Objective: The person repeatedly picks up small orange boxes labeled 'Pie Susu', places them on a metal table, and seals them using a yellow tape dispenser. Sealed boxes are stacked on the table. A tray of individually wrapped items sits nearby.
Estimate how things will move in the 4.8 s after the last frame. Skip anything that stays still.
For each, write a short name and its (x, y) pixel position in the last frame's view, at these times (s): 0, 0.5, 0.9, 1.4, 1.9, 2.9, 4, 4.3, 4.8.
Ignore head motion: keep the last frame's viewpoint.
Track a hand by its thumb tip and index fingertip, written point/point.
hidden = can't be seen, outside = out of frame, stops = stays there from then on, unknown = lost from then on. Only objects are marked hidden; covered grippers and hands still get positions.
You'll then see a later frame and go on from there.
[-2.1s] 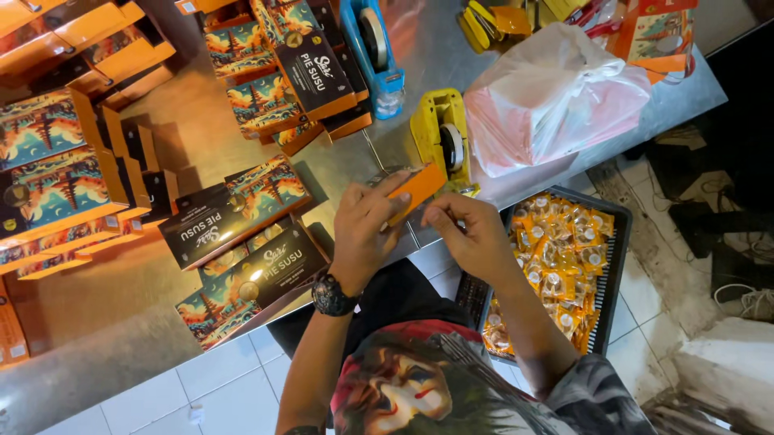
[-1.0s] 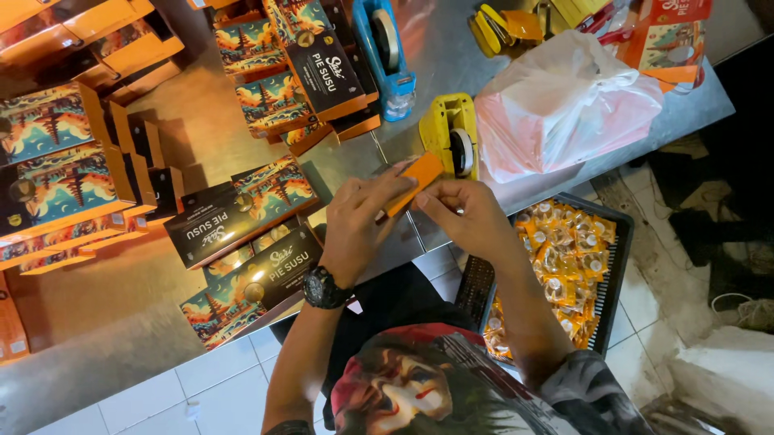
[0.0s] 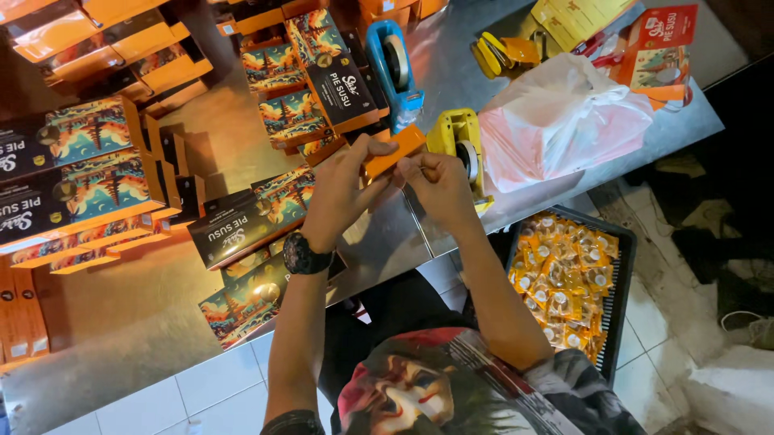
orange and black Pie Susu box: (392, 155) (395, 158) (393, 159) (369, 219) (305, 197) (301, 226) (283, 225) stops
orange and black Pie Susu box: (331, 70) (331, 70) (331, 70) (331, 70) (331, 70) (331, 70) (387, 233) (395, 224) (385, 217)
orange and black Pie Susu box: (266, 294) (266, 294) (266, 294) (266, 294) (280, 265) (271, 264) (252, 267) stops
left hand: (391, 178)/(389, 152) (399, 182)/(393, 153) (394, 182)/(391, 150) (340, 251)/(330, 218) (269, 296)/(266, 275) (260, 293)/(201, 269) (403, 236)/(378, 225) (413, 226)/(401, 218) (405, 218)/(389, 210)
right hand: (394, 159)/(394, 173) (434, 182)/(431, 177) (395, 165)/(403, 162) (398, 219)/(394, 195) (336, 221)/(335, 199) (310, 302)/(301, 264) (498, 182)/(505, 186) (484, 178)/(477, 197) (477, 225)/(478, 238)

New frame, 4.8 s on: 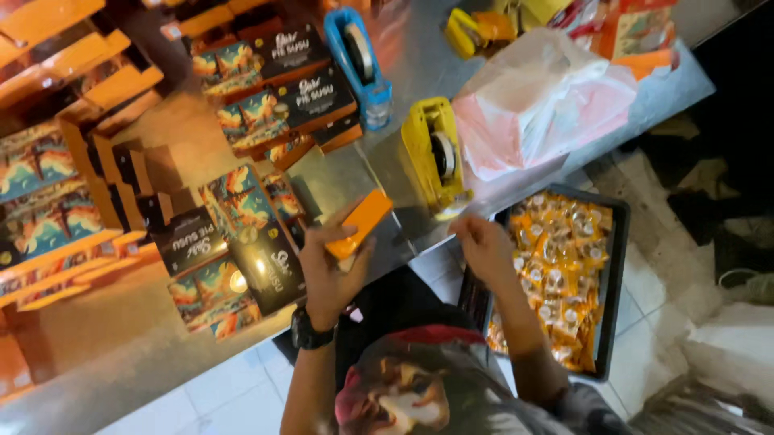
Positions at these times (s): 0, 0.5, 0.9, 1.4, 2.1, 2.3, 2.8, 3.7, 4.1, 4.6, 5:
orange and black Pie Susu box: (359, 225) (332, 202) (336, 179) stops
left hand: (370, 235)/(350, 231) (341, 201)/(305, 183) (389, 155)/(389, 118) (465, 140)/(453, 119) (466, 146)/(443, 134) (466, 147)/(441, 134) (462, 144)/(448, 134) (464, 140)/(441, 128) (465, 137)/(443, 125) (360, 142)/(365, 120) (318, 175)/(287, 149)
right hand: (456, 224)/(458, 237) (471, 226)/(467, 239) (467, 226)/(475, 240) (474, 223)/(475, 239) (480, 225)/(484, 240) (478, 225)/(481, 242) (464, 217)/(459, 233) (454, 214)/(449, 224) (464, 226)/(456, 234) (392, 254)/(405, 223) (345, 239)/(364, 196)

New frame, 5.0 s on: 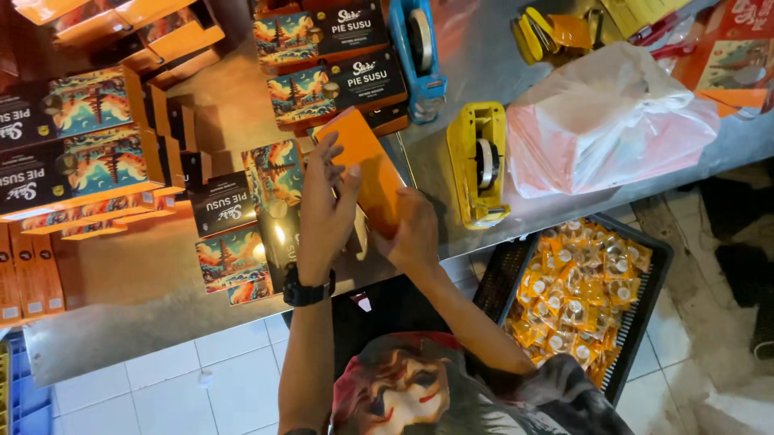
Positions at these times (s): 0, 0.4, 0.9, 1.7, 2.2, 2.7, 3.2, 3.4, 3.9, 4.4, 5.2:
orange and black Pie Susu box: (365, 172) (384, 188) (405, 221) (402, 218) (381, 212) stops
left hand: (355, 166)/(329, 133) (370, 189)/(360, 168) (406, 250)/(418, 242) (391, 237)/(409, 218) (388, 223)/(382, 210) (400, 217)/(372, 198) (398, 217)/(369, 196) (400, 217)/(370, 199) (402, 216)/(370, 197) (405, 218)/(374, 200) (400, 216)/(369, 195)
right hand: (369, 230)/(396, 191) (407, 259)/(445, 227) (439, 236)/(427, 254) (423, 236)/(418, 257) (395, 223)/(404, 247) (512, 166)/(506, 172) (469, 174)/(490, 173) (479, 166)/(485, 169) (510, 205)/(508, 215) (487, 237)/(491, 238) (501, 216)/(492, 228)

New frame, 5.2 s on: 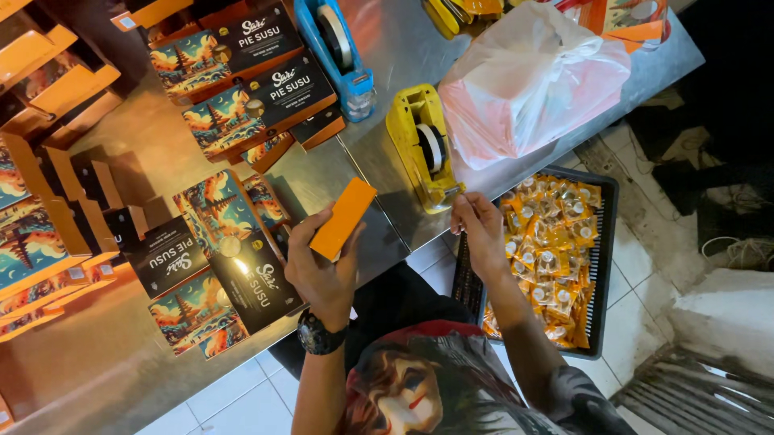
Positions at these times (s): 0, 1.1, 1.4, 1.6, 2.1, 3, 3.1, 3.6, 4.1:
orange and black Pie Susu box: (343, 220) (374, 207) (379, 208) (379, 209) (373, 208) (374, 205) (374, 205) (371, 202) (381, 224)
left hand: (360, 223)/(322, 212) (358, 246)/(360, 238) (362, 249)/(368, 257) (363, 252)/(369, 260) (357, 249)/(362, 241) (370, 234)/(355, 236) (371, 234)/(355, 238) (367, 241)/(357, 232) (373, 275)/(357, 257)
right hand: (458, 196)/(453, 209) (405, 231)/(403, 239) (378, 242)/(377, 248) (374, 240)/(376, 246) (375, 241)/(375, 245) (456, 174)/(449, 184) (453, 176)/(451, 186) (448, 207)/(443, 217) (378, 266)/(379, 269)

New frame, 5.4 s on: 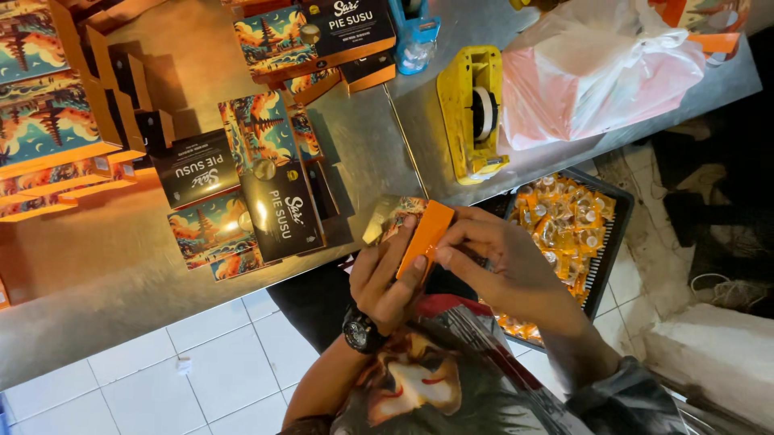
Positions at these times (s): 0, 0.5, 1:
left hand: (436, 253)/(424, 257) (421, 257)/(443, 247) (411, 242)/(419, 233)
right hand: (438, 255)/(435, 258) (439, 253)/(442, 261) (420, 240)/(428, 250)

